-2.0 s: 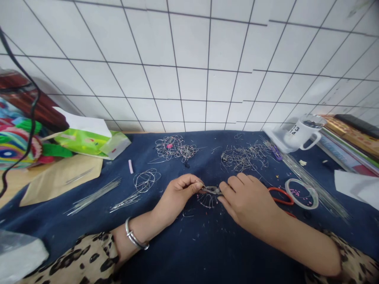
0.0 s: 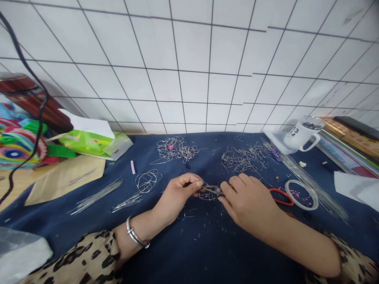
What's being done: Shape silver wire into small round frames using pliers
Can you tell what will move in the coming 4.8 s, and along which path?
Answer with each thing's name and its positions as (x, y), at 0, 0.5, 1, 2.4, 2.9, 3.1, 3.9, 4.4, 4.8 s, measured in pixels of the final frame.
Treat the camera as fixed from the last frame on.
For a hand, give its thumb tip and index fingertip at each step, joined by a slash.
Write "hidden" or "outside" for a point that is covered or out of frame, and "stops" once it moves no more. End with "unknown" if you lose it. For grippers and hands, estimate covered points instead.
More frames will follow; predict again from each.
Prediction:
yellow-handled pliers: (219, 190) (218, 191) (219, 191) (222, 190) (235, 208) (250, 191) (217, 155) stops
round silver wire frame: (207, 193) (208, 193) (207, 192) (208, 192) (199, 213) (203, 192) (189, 159) (187, 161) (186, 165)
left hand: (203, 183)/(204, 186) (203, 182)/(203, 186) (201, 180)/(202, 184) (202, 182)/(203, 185) (197, 189)/(196, 195) (197, 176)/(196, 183) (190, 140)/(186, 148) (188, 143)/(183, 152) (187, 142)/(182, 152)
right hand: (222, 197)/(225, 191) (223, 197)/(225, 191) (222, 197)/(224, 189) (229, 198)/(231, 193) (241, 220)/(245, 211) (254, 202)/(256, 191) (216, 161)/(225, 161) (215, 162)/(221, 159) (215, 160)/(221, 160)

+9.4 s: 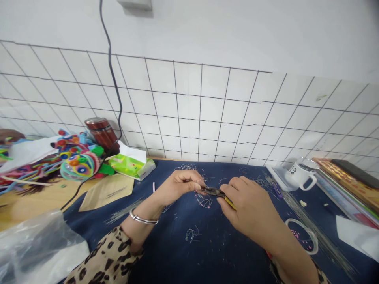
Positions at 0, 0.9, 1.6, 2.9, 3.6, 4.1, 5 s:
yellow-handled pliers: (221, 194) (221, 194) (221, 194) (221, 193) (228, 187) (234, 186) (227, 200)
round silver wire frame: (204, 199) (202, 198) (202, 198) (201, 197) (200, 193) (204, 192) (214, 207)
left hand: (201, 186)/(203, 187) (202, 184)/(203, 187) (201, 184)/(203, 186) (202, 183)/(202, 186) (201, 176)/(201, 179) (202, 177)/(201, 179) (210, 195)/(209, 196)
right hand: (223, 197)/(225, 197) (223, 196)/(225, 197) (223, 197)/(227, 198) (222, 195)/(225, 197) (227, 190)/(228, 188) (230, 190)/(228, 186) (222, 207)/(221, 201)

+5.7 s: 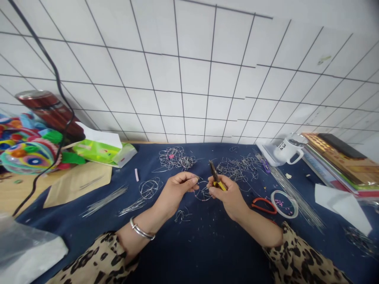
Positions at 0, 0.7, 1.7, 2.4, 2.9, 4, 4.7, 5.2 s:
left hand: (197, 180)/(198, 180) (197, 179)/(196, 178) (198, 182)/(199, 182) (201, 184)/(201, 183) (201, 187)/(200, 187) (202, 187)/(200, 188) (206, 192)/(204, 192) (206, 192)/(204, 192)

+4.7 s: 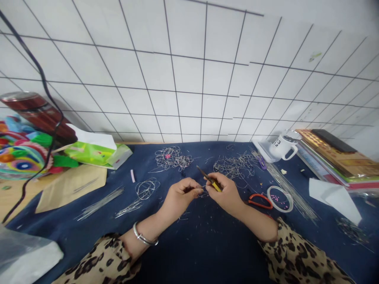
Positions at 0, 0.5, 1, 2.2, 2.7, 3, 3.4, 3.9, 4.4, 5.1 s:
left hand: (203, 190)/(201, 190) (203, 190)/(201, 190) (203, 190)/(201, 190) (197, 183)/(200, 185) (200, 186)/(201, 185) (199, 185)/(199, 187) (198, 186)/(198, 186) (194, 180)/(193, 182) (193, 180)/(193, 182) (192, 177)/(191, 181)
right hand: (208, 186)/(206, 179) (210, 186)/(207, 176) (210, 187)/(208, 177) (210, 186)/(207, 179) (208, 189)/(205, 181) (207, 189)/(205, 182) (207, 189)/(205, 182) (207, 188)/(207, 179) (208, 189)/(207, 176) (216, 177)/(208, 177)

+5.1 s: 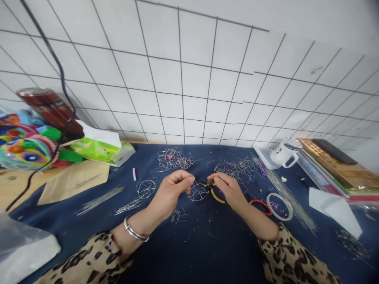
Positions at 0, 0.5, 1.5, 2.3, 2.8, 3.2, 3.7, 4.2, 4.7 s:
right hand: (217, 180)/(209, 179) (206, 195)/(202, 183) (205, 195)/(202, 192) (205, 197)/(203, 193) (209, 187)/(207, 181) (208, 187)/(206, 183) (205, 191)/(207, 182) (206, 192)/(206, 181) (208, 186)/(205, 184)

